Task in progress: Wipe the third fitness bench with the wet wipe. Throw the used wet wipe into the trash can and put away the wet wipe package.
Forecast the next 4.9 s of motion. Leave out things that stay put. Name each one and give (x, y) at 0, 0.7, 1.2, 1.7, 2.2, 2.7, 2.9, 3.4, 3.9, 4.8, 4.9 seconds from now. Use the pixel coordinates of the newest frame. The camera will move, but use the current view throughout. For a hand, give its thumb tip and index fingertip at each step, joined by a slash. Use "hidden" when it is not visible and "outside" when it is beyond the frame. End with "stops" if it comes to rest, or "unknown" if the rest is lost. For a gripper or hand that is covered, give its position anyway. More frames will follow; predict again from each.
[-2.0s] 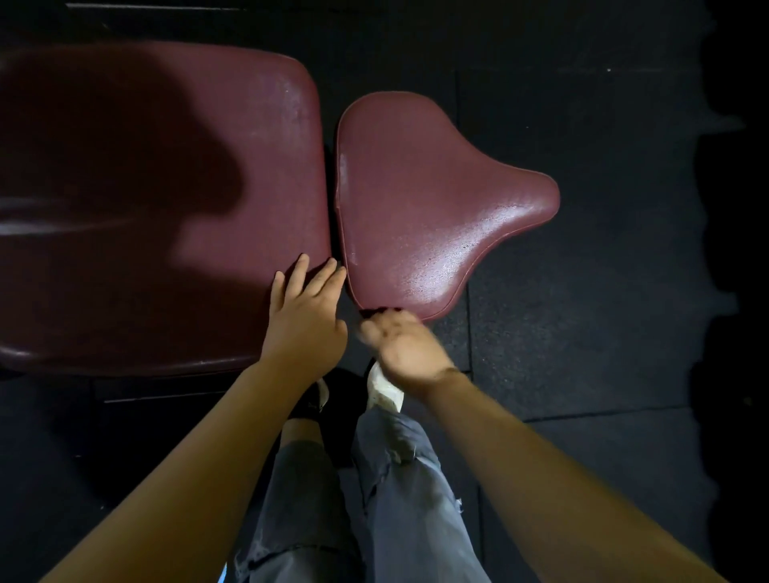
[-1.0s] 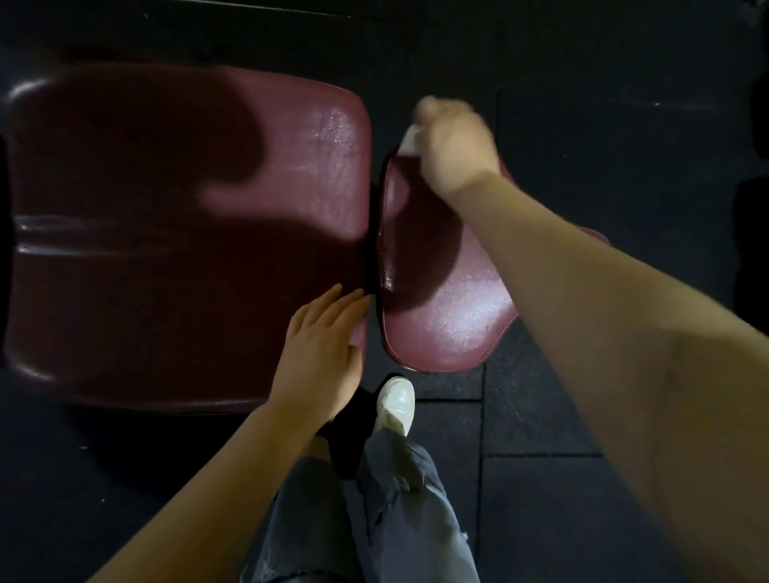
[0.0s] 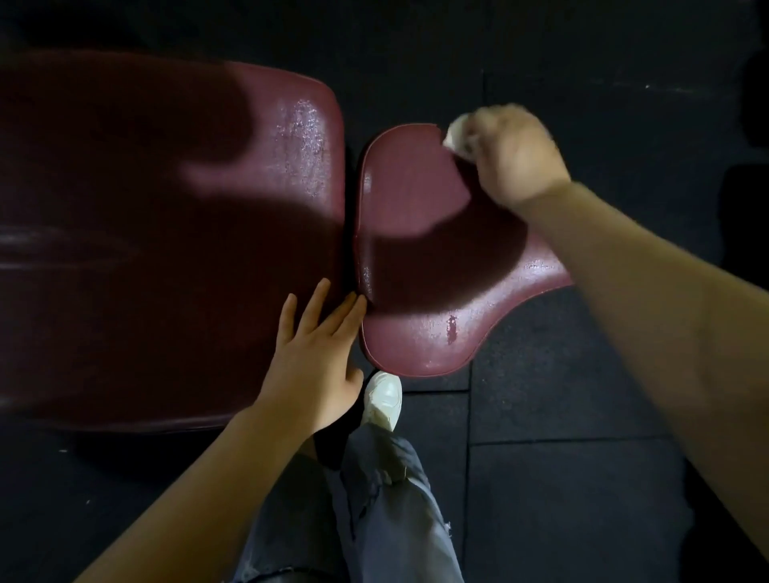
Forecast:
white wet wipe: (458, 136) (507, 241) (573, 242) (488, 354) (204, 479) hidden hidden hidden hidden hidden hidden
left hand: (357, 360)/(360, 291) (364, 357)/(364, 284) (361, 356)/(361, 285) (346, 390)/(341, 324) outside unknown
right hand: (473, 144)/(461, 144) (537, 258)/(529, 254) (600, 242)/(591, 235) (504, 360)/(500, 361) (235, 475)/(244, 478) unknown

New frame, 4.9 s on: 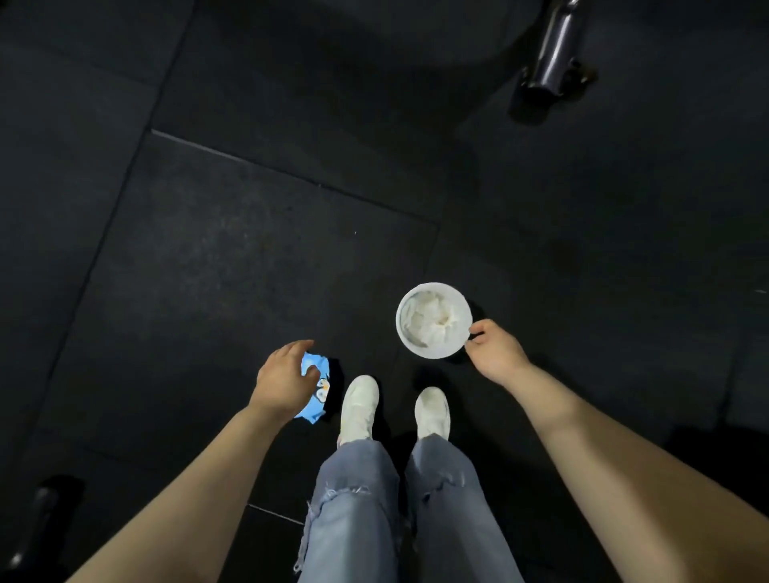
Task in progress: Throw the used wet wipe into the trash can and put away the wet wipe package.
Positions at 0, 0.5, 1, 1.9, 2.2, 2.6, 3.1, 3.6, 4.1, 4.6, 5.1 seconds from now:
blue wet wipe package: (312, 388) (312, 388) (307, 380) (296, 375) (241, 379) (42, 414) outside outside outside outside outside
translucent white plastic trash bucket: (434, 320) (434, 320) (408, 318) (380, 304) (346, 263) (159, 219) outside outside outside outside outside
left hand: (311, 366)/(309, 339) (324, 388)/(310, 374) (324, 384)/(300, 372) (298, 382)/(271, 375) (236, 394)/(198, 377) outside outside outside outside outside outside
right hand: (469, 340)/(469, 328) (404, 347)/(414, 340) (377, 344)/(374, 331) (362, 347)/(353, 340) (328, 330)/(314, 322) (120, 328)/(111, 330) outside outside outside outside outside

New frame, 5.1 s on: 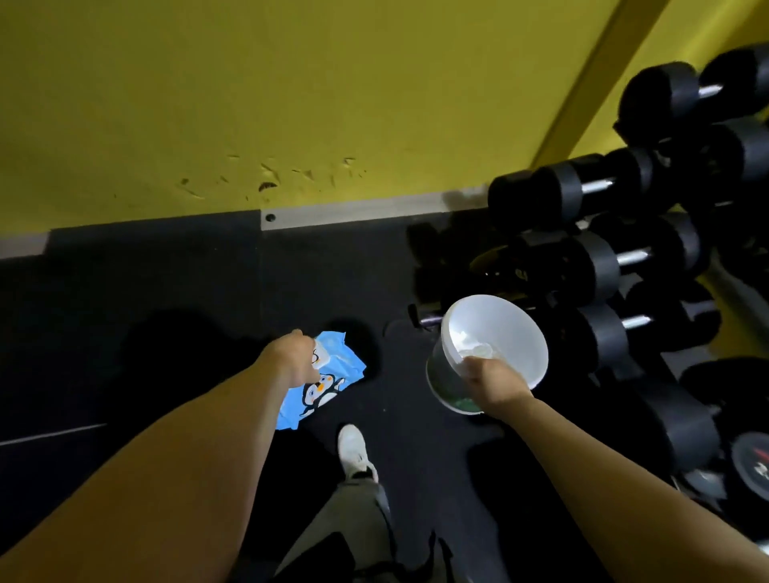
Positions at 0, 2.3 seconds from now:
blue wet wipe package: (320, 377) (289, 200)
translucent white plastic trash bucket: (488, 352) (344, 186)
left hand: (315, 372)/(304, 356) (285, 203)/(285, 198)
right hand: (467, 376)/(463, 372) (338, 198)/(337, 197)

